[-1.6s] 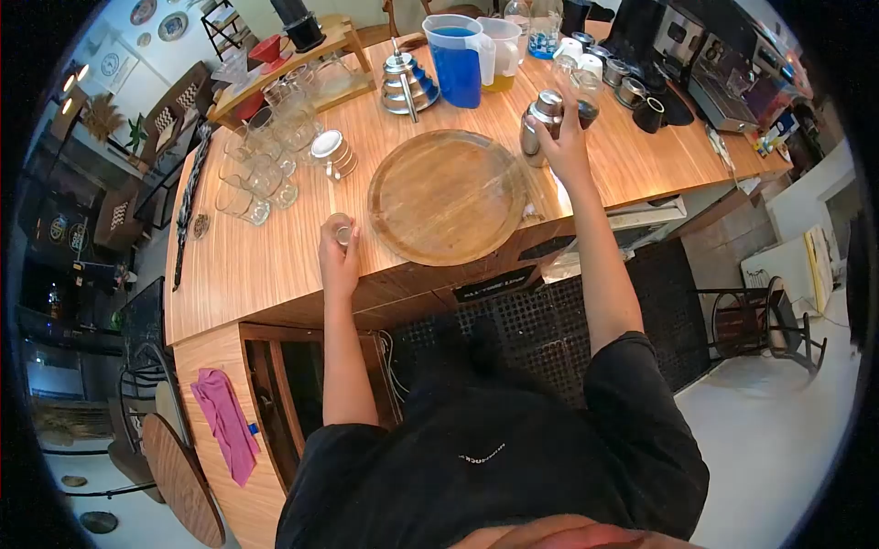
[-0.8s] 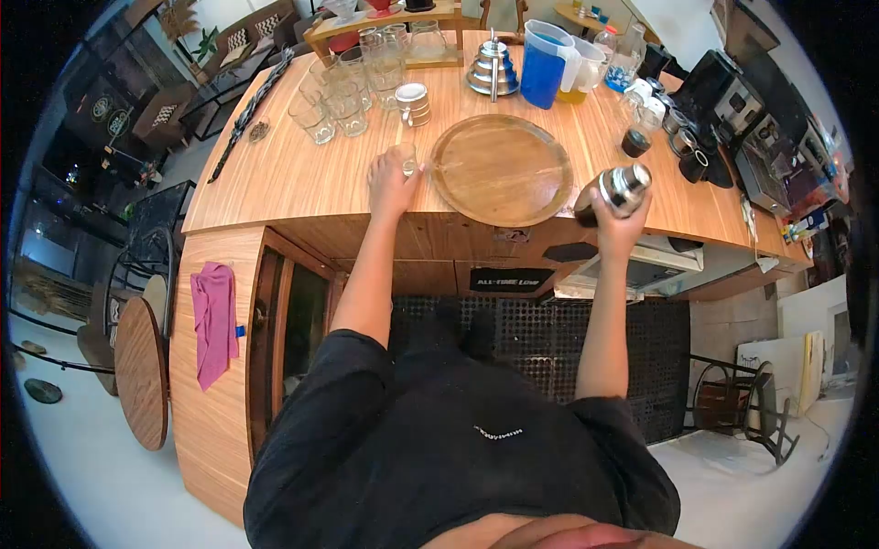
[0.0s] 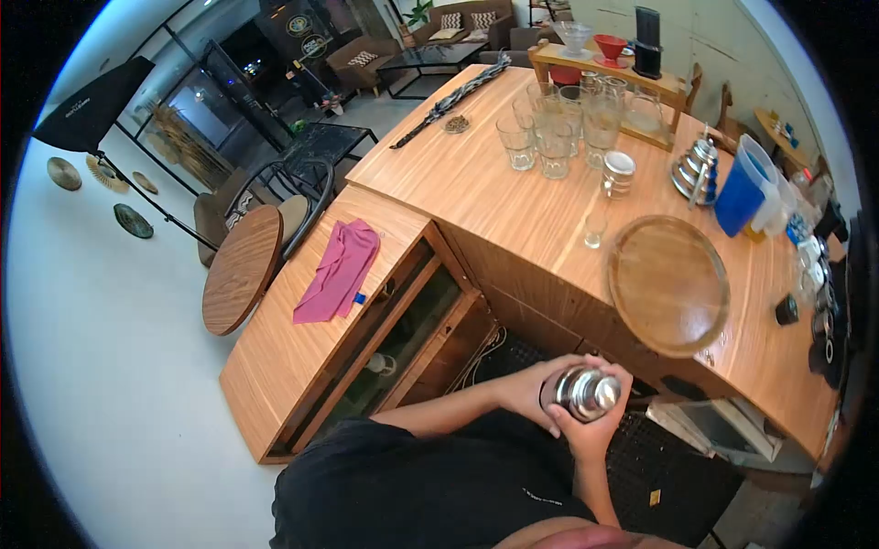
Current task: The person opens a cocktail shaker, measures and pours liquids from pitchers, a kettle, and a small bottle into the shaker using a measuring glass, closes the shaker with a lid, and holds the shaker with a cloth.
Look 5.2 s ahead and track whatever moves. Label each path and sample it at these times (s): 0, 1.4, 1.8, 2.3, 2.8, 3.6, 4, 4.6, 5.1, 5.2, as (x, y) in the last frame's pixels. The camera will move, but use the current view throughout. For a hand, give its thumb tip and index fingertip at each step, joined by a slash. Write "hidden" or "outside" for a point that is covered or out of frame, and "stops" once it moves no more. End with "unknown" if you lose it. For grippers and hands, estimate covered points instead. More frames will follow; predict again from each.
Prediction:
steel cocktail shaker cup: (560, 393) (575, 227) (585, 221) (605, 257) (613, 273) (677, 291) (700, 285) (691, 275) (678, 250) (685, 259)
steel cocktail shaker lid: (591, 393) (606, 178) (607, 159) (626, 157) (727, 199) (758, 326) (760, 326) (753, 323) (756, 318) (757, 317)
left hand: (558, 435)/(595, 359) (553, 283)/(603, 249) (548, 261)/(602, 245) (614, 267)/(618, 196) (558, 288)/(632, 287) (673, 332)/(694, 260) (709, 335)/(707, 270) (699, 308)/(682, 239) (695, 285)/(683, 244) (693, 291)/(686, 234)
right hand: (549, 408)/(604, 367) (586, 221)/(577, 174) (596, 214)/(575, 168) (624, 220)/(592, 176) (768, 248)/(746, 221) (763, 333)/(769, 333) (758, 323)/(765, 316) (753, 316)/(757, 312) (757, 315)/(767, 313) (761, 318)/(766, 315)

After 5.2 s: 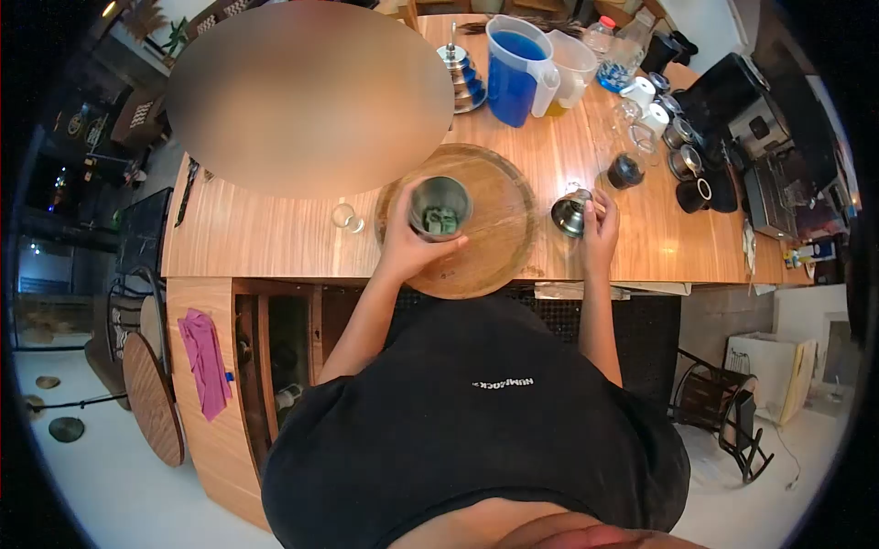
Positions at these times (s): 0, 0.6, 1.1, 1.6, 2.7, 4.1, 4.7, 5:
small clear measuring glass: (347, 218) (347, 218) (347, 218) (347, 218) (348, 220) (433, 277) (441, 287) (438, 280)
plastic pitcher of blue liquid: (516, 73) (516, 73) (516, 73) (516, 73) (521, 88) (522, 346) (515, 349) (520, 341)
left hand: (465, 237)/(432, 181) (469, 240)/(436, 184) (440, 238)/(391, 184) (356, 231)/(298, 216) (361, 222)/(345, 201) (428, 301)/(446, 247) (435, 309)/(455, 264) (434, 301)/(452, 256)
right hand: (585, 203)/(596, 192) (598, 202)/(597, 196) (619, 213)/(633, 204) (610, 133)/(593, 116) (542, 75)/(538, 100) (552, 421)/(552, 399) (544, 409)/(544, 410) (549, 394)/(552, 393)

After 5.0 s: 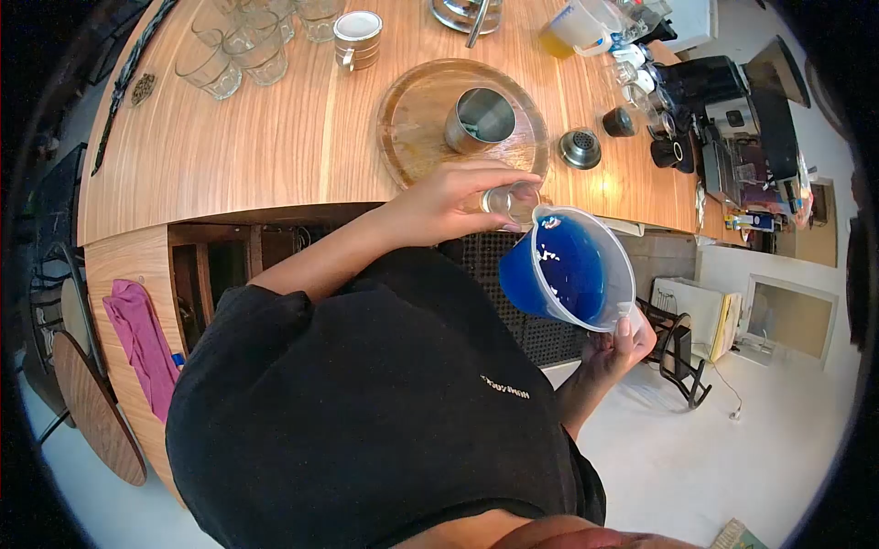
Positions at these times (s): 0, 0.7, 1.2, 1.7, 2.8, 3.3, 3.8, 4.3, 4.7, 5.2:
small clear measuring glass: (510, 202) (509, 190) (514, 186) (515, 179) (486, 88) (475, 83) (498, 71) (525, 134) (525, 141) (518, 140)
plastic pitcher of blue liquid: (566, 269) (572, 257) (582, 253) (586, 244) (624, 210) (630, 208) (637, 203) (625, 187) (614, 184) (611, 181)
left hand: (505, 226)/(537, 176) (503, 214)/(533, 167) (510, 208)/(539, 162) (515, 203)/(542, 154) (485, 112)/(509, 55) (458, 91)/(503, 76) (494, 95)/(529, 55) (522, 159)/(534, 105) (522, 166)/(542, 110) (519, 167)/(536, 110)
right hand: (627, 317)/(610, 317) (627, 302)/(620, 315) (636, 299)/(629, 320) (641, 288)/(636, 307) (677, 252)/(658, 250) (678, 247)/(658, 241) (680, 243)/(663, 236) (664, 224)/(657, 218) (659, 219)/(656, 223) (658, 211)/(654, 213)

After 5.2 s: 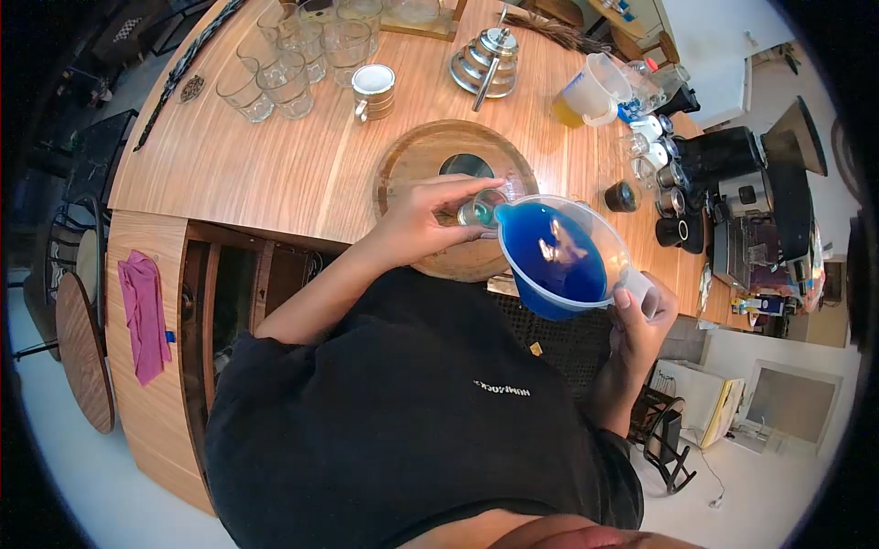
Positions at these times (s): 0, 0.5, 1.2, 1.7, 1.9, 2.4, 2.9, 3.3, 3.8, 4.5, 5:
small clear measuring glass: (482, 209) (477, 208) (481, 191) (457, 150) (459, 159) (459, 159) (469, 159) (444, 145) (400, 191) (405, 191) (426, 181)
plastic pitcher of blue liquid: (560, 257) (562, 253) (562, 244) (562, 253) (565, 258) (575, 266) (592, 253) (606, 216) (588, 115) (565, 97) (562, 91)
left hand: (480, 234)/(501, 180) (480, 231)/(497, 178) (490, 219)/(499, 160) (459, 175)/(479, 118) (451, 172)/(486, 130) (448, 159)/(494, 150) (462, 167)/(509, 145) (460, 179)/(451, 109) (411, 200)/(380, 139) (421, 206)/(383, 147) (444, 204)/(421, 148)
right hand: (614, 291)/(615, 293) (615, 283)/(617, 290) (623, 275)/(621, 287) (626, 292)/(613, 292) (621, 297)/(609, 296) (631, 307)/(618, 311) (660, 299)/(642, 299) (687, 261)/(668, 260) (640, 130)/(625, 137) (596, 103)/(588, 111) (579, 100)/(579, 102)

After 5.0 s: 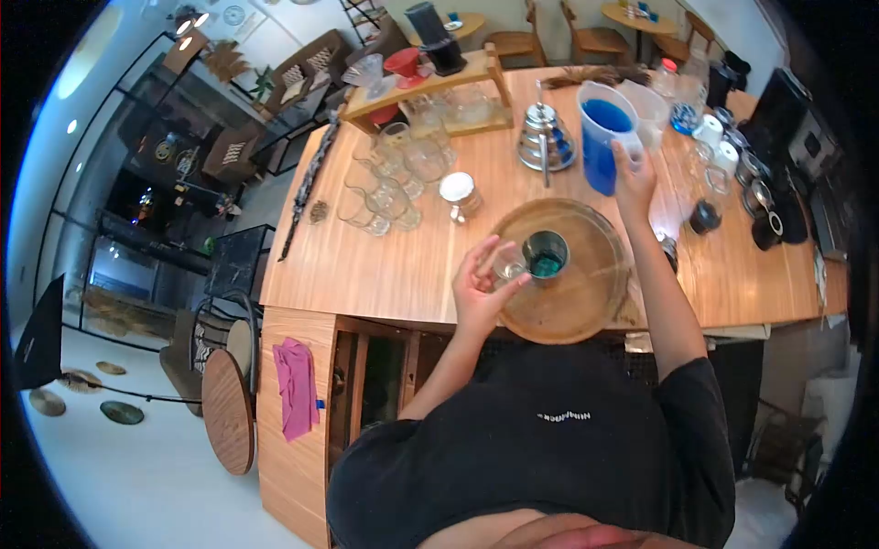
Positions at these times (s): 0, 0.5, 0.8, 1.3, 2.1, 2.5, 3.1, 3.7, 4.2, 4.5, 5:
small clear measuring glass: (505, 264) (509, 273) (504, 282) (501, 279) (508, 295) (492, 295) (482, 297) (475, 307) (481, 313) stops
plastic pitcher of yellow liquid: (644, 114) (644, 114) (645, 122) (683, 120) (603, 324) (573, 330) (556, 328) (545, 343) (549, 349) (553, 348) (558, 346)
left hand: (524, 278)/(496, 237) (527, 286)/(499, 246) (521, 293)/(492, 254) (515, 293)/(490, 252) (511, 314)/(511, 264) (496, 313)/(502, 266) (485, 313)/(492, 269) (477, 325)/(485, 281) (483, 331)/(495, 287) (488, 332)/(501, 287) (492, 331)/(503, 285)
right hand: (615, 143)/(621, 143) (645, 124)/(648, 138) (647, 119)/(648, 135) (713, 130)/(704, 145) (618, 342)/(636, 341) (563, 337)/(591, 344) (539, 328)/(561, 343) (525, 346)/(545, 357) (532, 354)/(551, 365) (537, 353)/(556, 366) (540, 350)/(562, 365)

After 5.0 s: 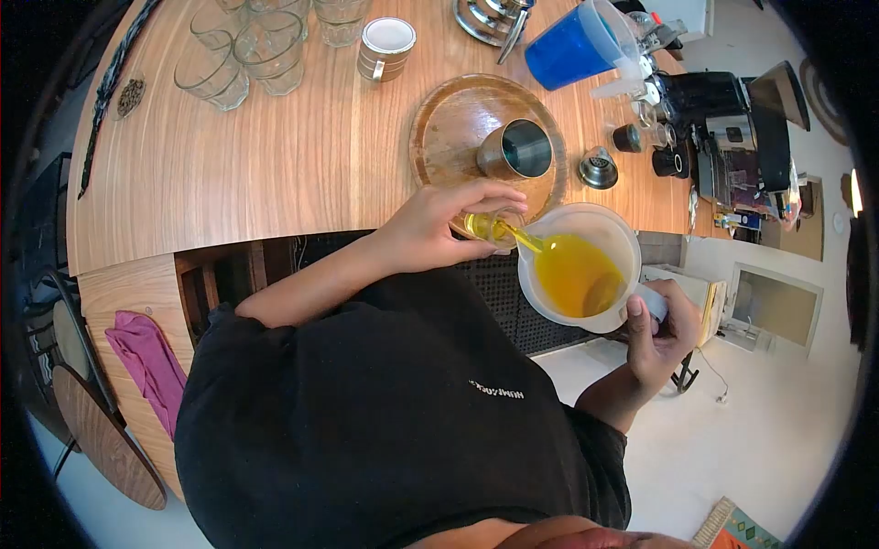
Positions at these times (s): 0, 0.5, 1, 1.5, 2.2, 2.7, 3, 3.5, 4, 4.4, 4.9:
small clear measuring glass: (490, 226) (493, 229) (503, 226) (538, 199) (546, 130) (552, 135) (573, 141) (541, 140) (523, 167) (526, 145) (500, 140)
plastic pitcher of yellow liquid: (580, 268) (581, 265) (591, 260) (632, 250) (669, 218) (685, 201) (723, 166) (654, 82) (631, 58) stops
left hand: (499, 252)/(518, 193) (505, 254)/(521, 193) (508, 252)/(528, 191) (539, 231)/(553, 161) (533, 136)/(579, 116) (541, 155)/(580, 131) (557, 139)/(593, 114) (541, 149)/(538, 96) (524, 176)/(524, 130) (536, 157)/(521, 105) (507, 154)/(480, 102)
right hand: (622, 291)/(641, 304) (624, 287)/(645, 297) (632, 281)/(653, 286) (688, 268)/(667, 267) (706, 236)/(691, 230) (717, 219)/(704, 223) (734, 192)/(718, 197) (664, 91)/(648, 103) (617, 65)/(602, 64) (627, 87)/(630, 79) (604, 57)/(609, 61)

